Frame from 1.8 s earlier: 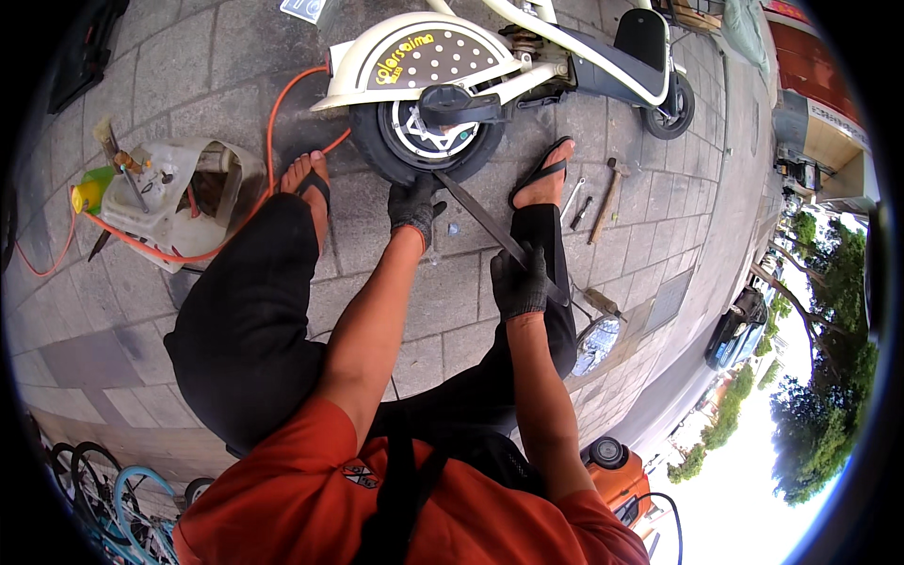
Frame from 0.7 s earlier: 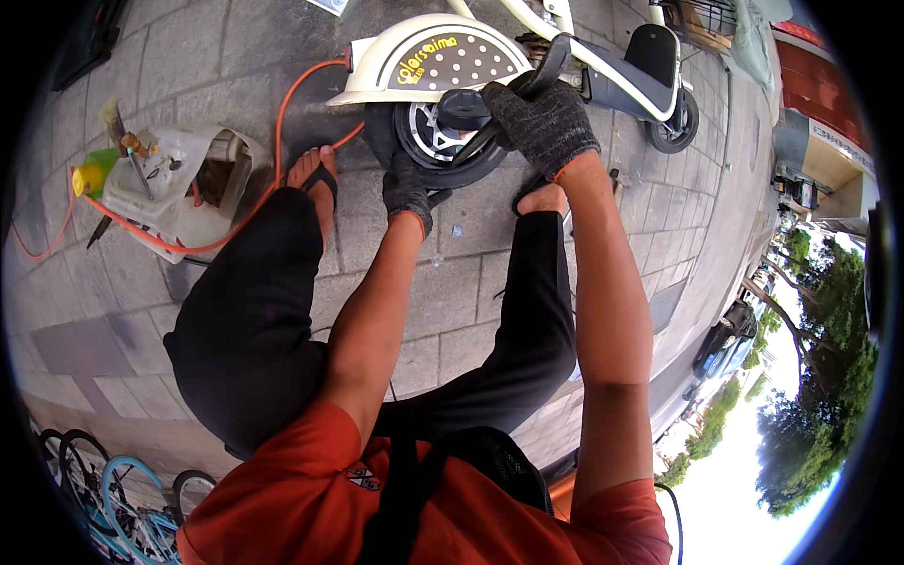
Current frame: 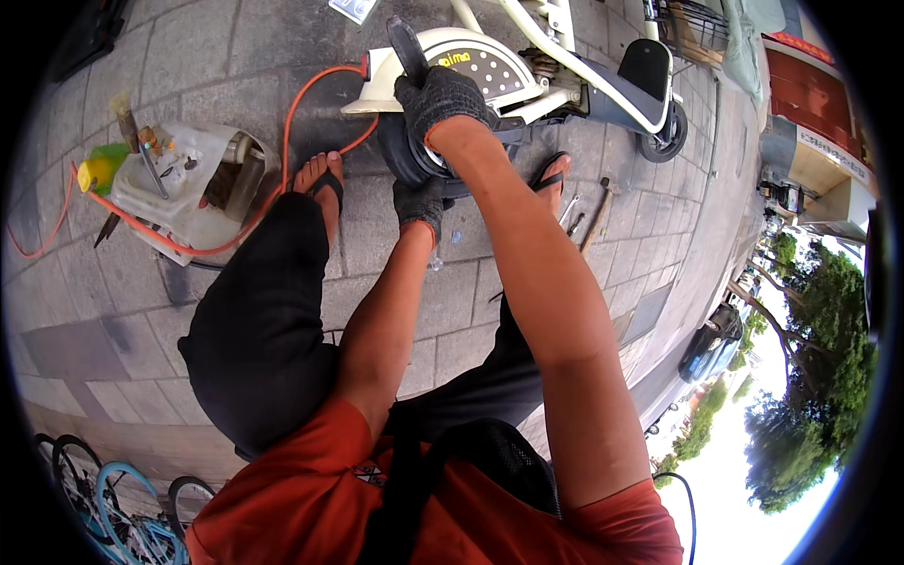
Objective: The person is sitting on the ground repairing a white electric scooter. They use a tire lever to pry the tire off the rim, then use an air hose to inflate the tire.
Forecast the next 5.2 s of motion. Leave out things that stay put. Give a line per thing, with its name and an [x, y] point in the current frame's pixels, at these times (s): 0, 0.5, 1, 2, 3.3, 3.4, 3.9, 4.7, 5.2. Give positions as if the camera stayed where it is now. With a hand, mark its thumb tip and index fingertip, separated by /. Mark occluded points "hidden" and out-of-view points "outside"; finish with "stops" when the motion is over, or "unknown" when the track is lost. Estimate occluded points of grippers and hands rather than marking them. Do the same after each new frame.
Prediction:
long flat metal tire lever: [422, 93] [545, 181] [494, 257] [556, 153] [451, 92] [445, 88] [533, 156] [505, 258] [512, 205]
left hand: [442, 172]/[429, 163] [444, 174]/[424, 163] [438, 177]/[413, 169] [412, 164]/[394, 150] [420, 168]/[403, 157] [420, 171]/[403, 160] [423, 171]/[401, 159] [420, 169]/[401, 160] [428, 172]/[415, 171]
right hand: [405, 81]/[426, 89] [558, 167]/[549, 170] [525, 275]/[513, 271] [546, 132]/[544, 134] [428, 70]/[447, 73] [418, 69]/[437, 75] [526, 130]/[530, 139] [547, 276]/[531, 266] [574, 207]/[555, 210]

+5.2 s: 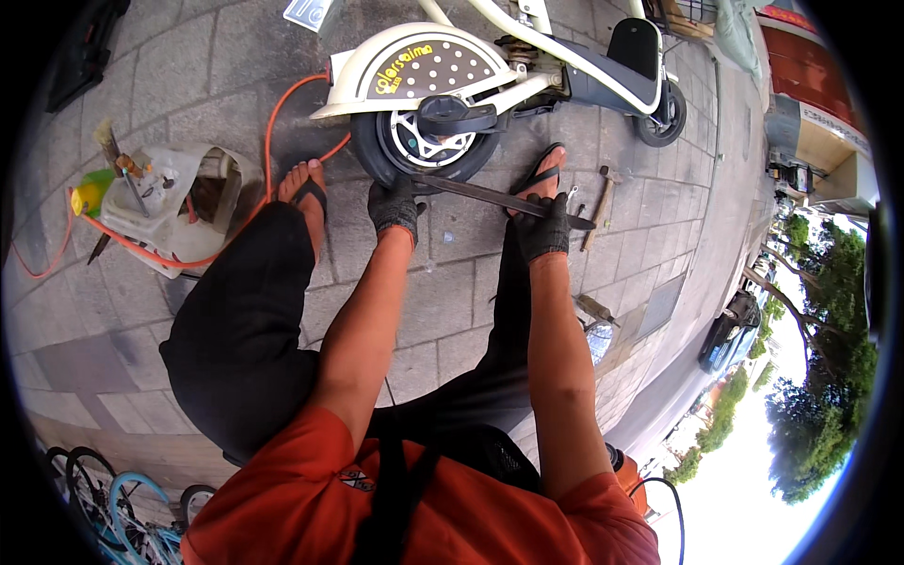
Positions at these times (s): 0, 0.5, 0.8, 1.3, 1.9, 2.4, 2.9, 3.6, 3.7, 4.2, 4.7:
long flat metal tire lever: [506, 201] [532, 164] [520, 130] [457, 89] [422, 75] [392, 85] [426, 100] [458, 264] [478, 268] [518, 205] [526, 151]
left hand: [414, 172]/[403, 172] [390, 160]/[382, 150] [390, 162]/[382, 152] [395, 164]/[386, 155] [400, 169]/[387, 158] [404, 175]/[396, 164] [404, 172]/[395, 163] [393, 165]/[379, 156] [393, 165]/[378, 159] [418, 175]/[404, 173] [422, 163]/[399, 162]
right hand: [571, 198]/[552, 203] [547, 134]/[549, 139] [508, 80]/[516, 108] [419, 53]/[431, 69] [383, 37]/[395, 52] [345, 58]/[350, 58] [390, 82]/[404, 92] [477, 317]/[479, 304] [509, 307]/[501, 292] [591, 201]/[568, 209] [531, 110]/[528, 121]

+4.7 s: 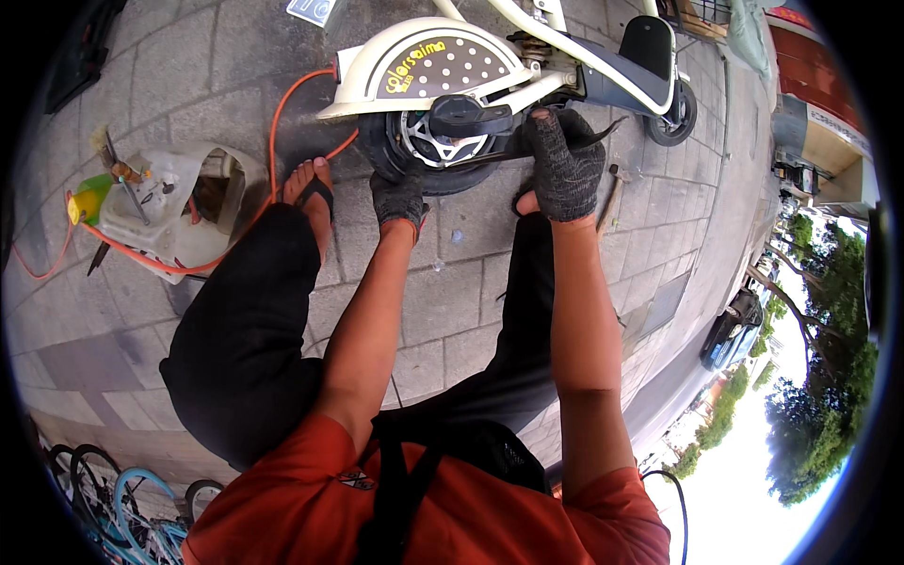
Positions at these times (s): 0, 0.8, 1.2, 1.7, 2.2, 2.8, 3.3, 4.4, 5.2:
long flat metal tire lever: [531, 151] [410, 86] [405, 77] [420, 74] [410, 83] [514, 118] [523, 138] [343, 147] [496, 223]
left hand: [420, 160]/[396, 159] [418, 157]/[408, 157] [389, 150]/[395, 145] [418, 163]/[409, 161] [432, 163]/[416, 156] [431, 164]/[414, 161] [426, 166]/[404, 157] [437, 173]/[417, 160] [430, 176]/[413, 164]
right hand: [536, 108]/[532, 119] [349, 18]/[384, 36] [348, 17]/[384, 42] [373, 17]/[406, 45] [372, 49]/[408, 70] [520, 61]/[509, 79] [535, 89]/[527, 100] [292, 170]/[316, 153] [463, 182]/[474, 197]

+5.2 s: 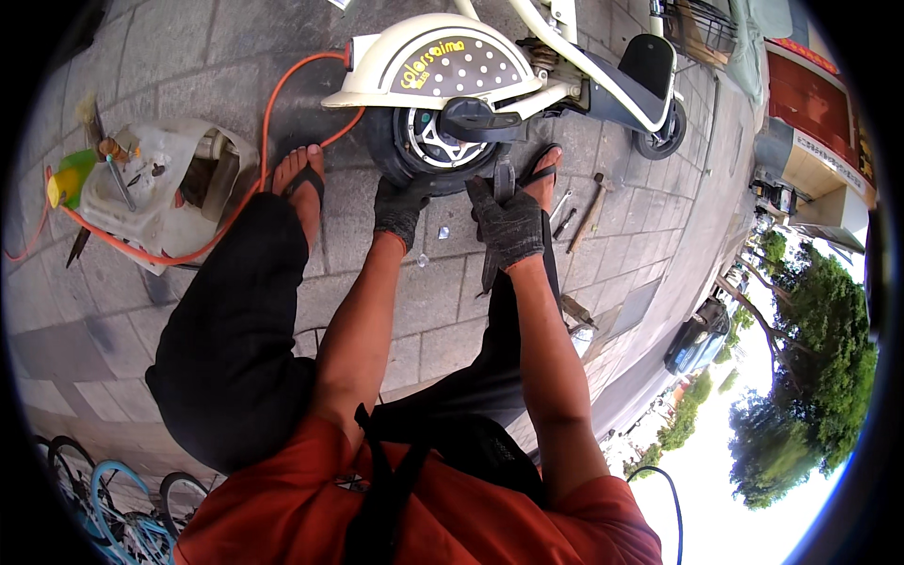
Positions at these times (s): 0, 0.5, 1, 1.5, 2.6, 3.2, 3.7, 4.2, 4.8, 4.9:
long flat metal tire lever: [497, 229] [465, 255] [497, 212] [524, 240] [504, 118] [426, 84] [440, 83] [518, 193] [526, 226] [521, 243]
left hand: [431, 175]/[413, 160] [416, 174]/[401, 157] [437, 182]/[451, 201] [423, 191]/[424, 211] [438, 190]/[418, 170] [431, 191]/[416, 172] [431, 187]/[418, 171] [432, 188]/[421, 175] [401, 169]/[388, 160] [398, 165]/[383, 156]
right hand: [470, 186]/[477, 201] [450, 200]/[454, 212] [462, 213]/[471, 200] [581, 286]/[581, 262] [507, 59]/[514, 38] outside [420, 14]/outside [583, 171]/[549, 188] [585, 246]/[564, 241] [574, 267]/[553, 258]

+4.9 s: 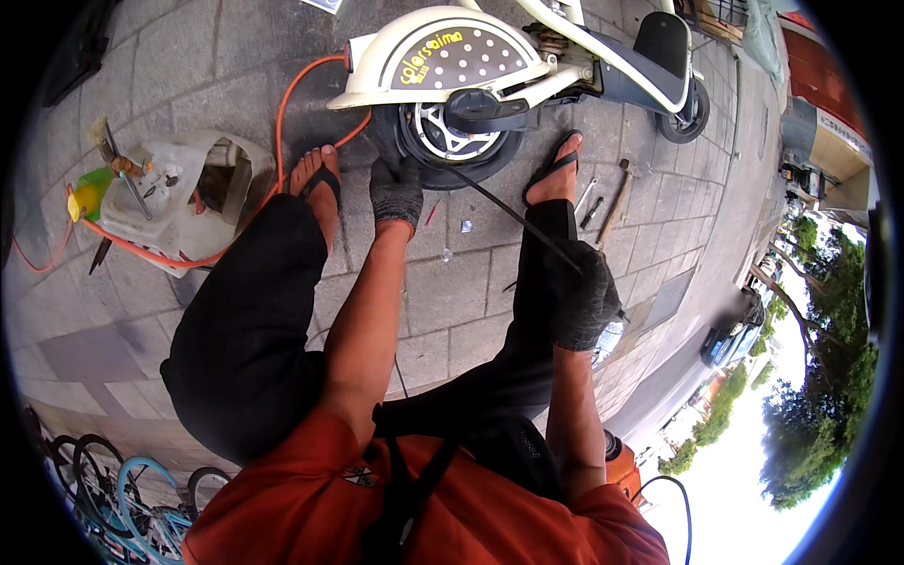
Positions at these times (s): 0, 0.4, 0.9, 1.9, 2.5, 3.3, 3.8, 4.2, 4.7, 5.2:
long flat metal tire lever: [537, 233] [488, 271] [442, 278] [470, 238] [477, 236] [493, 228] [500, 210] [518, 250] [505, 251] [510, 246]
left hand: [413, 160]/[399, 152] [408, 163]/[404, 157] [416, 165]/[407, 160] [421, 164]/[411, 159] [413, 161]/[407, 155] [416, 160]/[410, 154] [391, 143]/[386, 137] [426, 164]/[414, 147] [436, 170]/[425, 151] [437, 169]/[426, 153]
right hand: [593, 257]/[571, 248] [500, 327]/[505, 307] [438, 366]/[444, 338] [489, 290]/[494, 275] [487, 274]/[495, 280] [513, 272]/[520, 276] [526, 249]/[534, 246] [539, 297]/[542, 301] [529, 297]/[529, 279] [537, 288]/[536, 275]

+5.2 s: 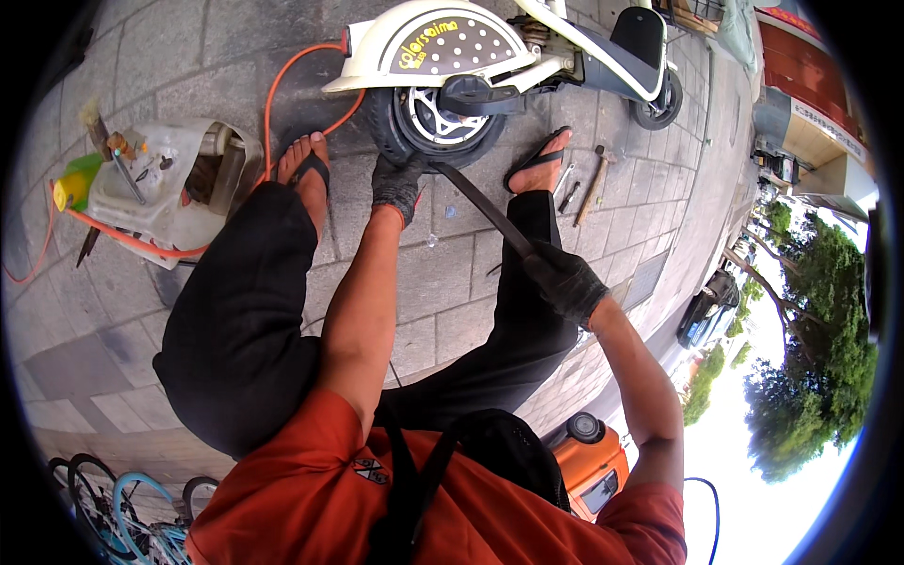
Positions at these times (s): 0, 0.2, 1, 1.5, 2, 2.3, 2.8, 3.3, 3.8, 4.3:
long flat metal tire lever: [501, 226] [503, 227] [497, 220] [541, 262] hidden hidden hidden hidden hidden [515, 301]
scooter hub-motor wheel with black tire: [439, 112] [441, 114] [441, 115] [437, 110] [418, 97] [435, 96] [428, 97] [430, 108] [430, 106] [411, 93]
left hand: [425, 155]/[414, 141] [425, 156]/[415, 141] [418, 148]/[408, 139] [408, 141]/[391, 128] [410, 147]/[393, 139] [402, 140]/[381, 129] [394, 139]/[378, 120] [393, 139]/[377, 128] [402, 154]/[395, 144] [360, 141]/[370, 136]
right hand: [529, 265]/[526, 254] [528, 264]/[525, 256] [499, 240]/[498, 245] [551, 303]/[547, 300] [535, 305]/[528, 305] [494, 315]/[487, 311] [533, 201]/[531, 194] [461, 157]/[464, 162] [449, 139]/[447, 142] [426, 155]/[431, 144]

